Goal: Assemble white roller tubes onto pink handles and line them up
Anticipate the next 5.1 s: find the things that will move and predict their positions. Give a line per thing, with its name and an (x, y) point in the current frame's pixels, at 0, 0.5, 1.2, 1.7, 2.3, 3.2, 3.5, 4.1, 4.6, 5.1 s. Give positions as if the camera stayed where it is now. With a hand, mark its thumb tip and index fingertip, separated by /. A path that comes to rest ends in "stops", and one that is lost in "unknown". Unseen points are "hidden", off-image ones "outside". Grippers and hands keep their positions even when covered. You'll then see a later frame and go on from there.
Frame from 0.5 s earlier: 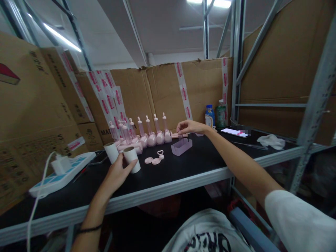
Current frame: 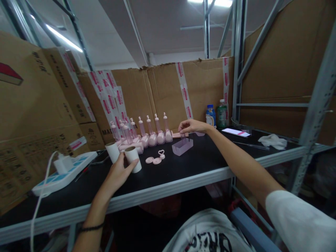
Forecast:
pink roller handle with translucent grip: (183, 141) (184, 141) (183, 140) (184, 140) (183, 140) (180, 142) (180, 143) (178, 143) stops
left hand: (138, 159)/(133, 155) (138, 158)/(133, 154) (137, 159)/(132, 153) (137, 159)/(132, 154) (137, 159)/(132, 155) (132, 155)/(127, 147) (131, 155)/(126, 147) (132, 155)/(127, 147) (132, 156)/(128, 150) (133, 156)/(128, 152)
right hand: (181, 134)/(180, 133) (181, 126)/(181, 127) (186, 136)/(183, 133) (188, 133)/(188, 133) (187, 136)/(186, 135) (184, 137)/(183, 138) (183, 136)/(184, 137) (184, 139)/(187, 140) stops

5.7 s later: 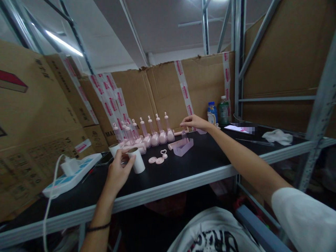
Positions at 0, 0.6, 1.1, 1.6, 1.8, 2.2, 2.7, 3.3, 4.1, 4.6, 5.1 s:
round pink end cap: (160, 161) (160, 161) (160, 161) (159, 170) (157, 174) (156, 174) (156, 171) (157, 174) (131, 150) (134, 154) (134, 153)
right hand: (182, 126)/(181, 127) (180, 132)/(179, 132) (162, 156)/(160, 154) (158, 175)/(158, 174) (157, 183)/(156, 181) (155, 178)/(150, 181) (155, 170)/(149, 171) (154, 180)/(149, 176) (127, 153)/(127, 149) (132, 155)/(130, 153) (133, 155)/(132, 154)

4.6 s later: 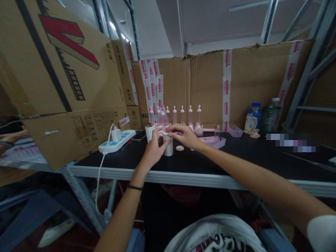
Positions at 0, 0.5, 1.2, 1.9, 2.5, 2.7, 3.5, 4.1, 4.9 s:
blue-capped drink bottle: (253, 118) (253, 118) (253, 118) (253, 118) (253, 118) (253, 118) (259, 106) (281, 125) (281, 124)
right hand: (168, 135)/(166, 133) (168, 135)/(166, 134) (170, 131)/(163, 133) (168, 136)/(161, 132) (238, 73)/(228, 69) (260, 79)/(263, 77) (257, 101)/(264, 99) (279, 120)/(282, 116) (285, 120)/(282, 116)

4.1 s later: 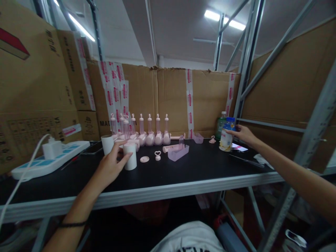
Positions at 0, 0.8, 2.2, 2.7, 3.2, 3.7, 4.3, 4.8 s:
round pink end cap: (144, 160) (144, 160) (144, 160) (144, 160) (144, 160) (143, 166) (142, 168) (144, 170)
left hand: (131, 153)/(127, 144) (132, 153)/(128, 144) (132, 153)/(128, 144) (132, 156)/(129, 147) (132, 156)/(131, 143) (132, 156)/(132, 145) (134, 161)/(132, 145) (133, 158)/(129, 141)
right hand: (226, 131)/(229, 128) (230, 131)/(229, 128) (257, 106)/(250, 107) (149, 149)/(143, 151) (152, 155)/(147, 151) (146, 171)/(141, 171) (147, 166)/(141, 165) (143, 174)/(146, 173)

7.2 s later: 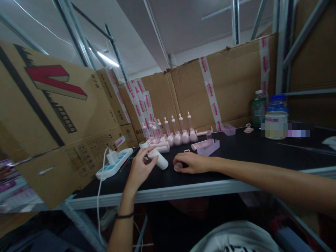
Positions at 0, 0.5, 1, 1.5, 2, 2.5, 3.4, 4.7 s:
white roller tube: (158, 159) (150, 146) (141, 146) (147, 152) (152, 151) (151, 151) (149, 154) (153, 152)
round pink end cap: (178, 167) (177, 164) (177, 165) (177, 164) (175, 164) (175, 164) (176, 165) (174, 152)
left hand: (157, 156)/(156, 147) (143, 151)/(139, 146) (138, 152)/(140, 144) (145, 153)/(146, 145) (144, 152)/(147, 150) stops
right hand: (179, 171)/(176, 168) (180, 168)/(173, 161) (180, 169)/(173, 162) (181, 169)/(171, 162) (179, 166)/(173, 164) (182, 167)/(172, 163) (179, 168)/(173, 164) (176, 159)/(172, 150)

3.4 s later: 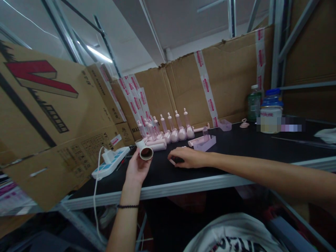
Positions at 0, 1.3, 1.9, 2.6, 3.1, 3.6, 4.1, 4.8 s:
white roller tube: (145, 152) (149, 150) (153, 149) (155, 147) (157, 148) stops
round pink end cap: (173, 162) (170, 150) stops
left hand: (139, 149)/(143, 146) (141, 149)/(143, 148) (143, 149)/(145, 147) (145, 148)/(147, 144) (146, 148)/(148, 144) (147, 148)/(148, 143) stops
right hand: (176, 165)/(170, 161) (172, 157)/(168, 147) (172, 154)/(169, 144) stops

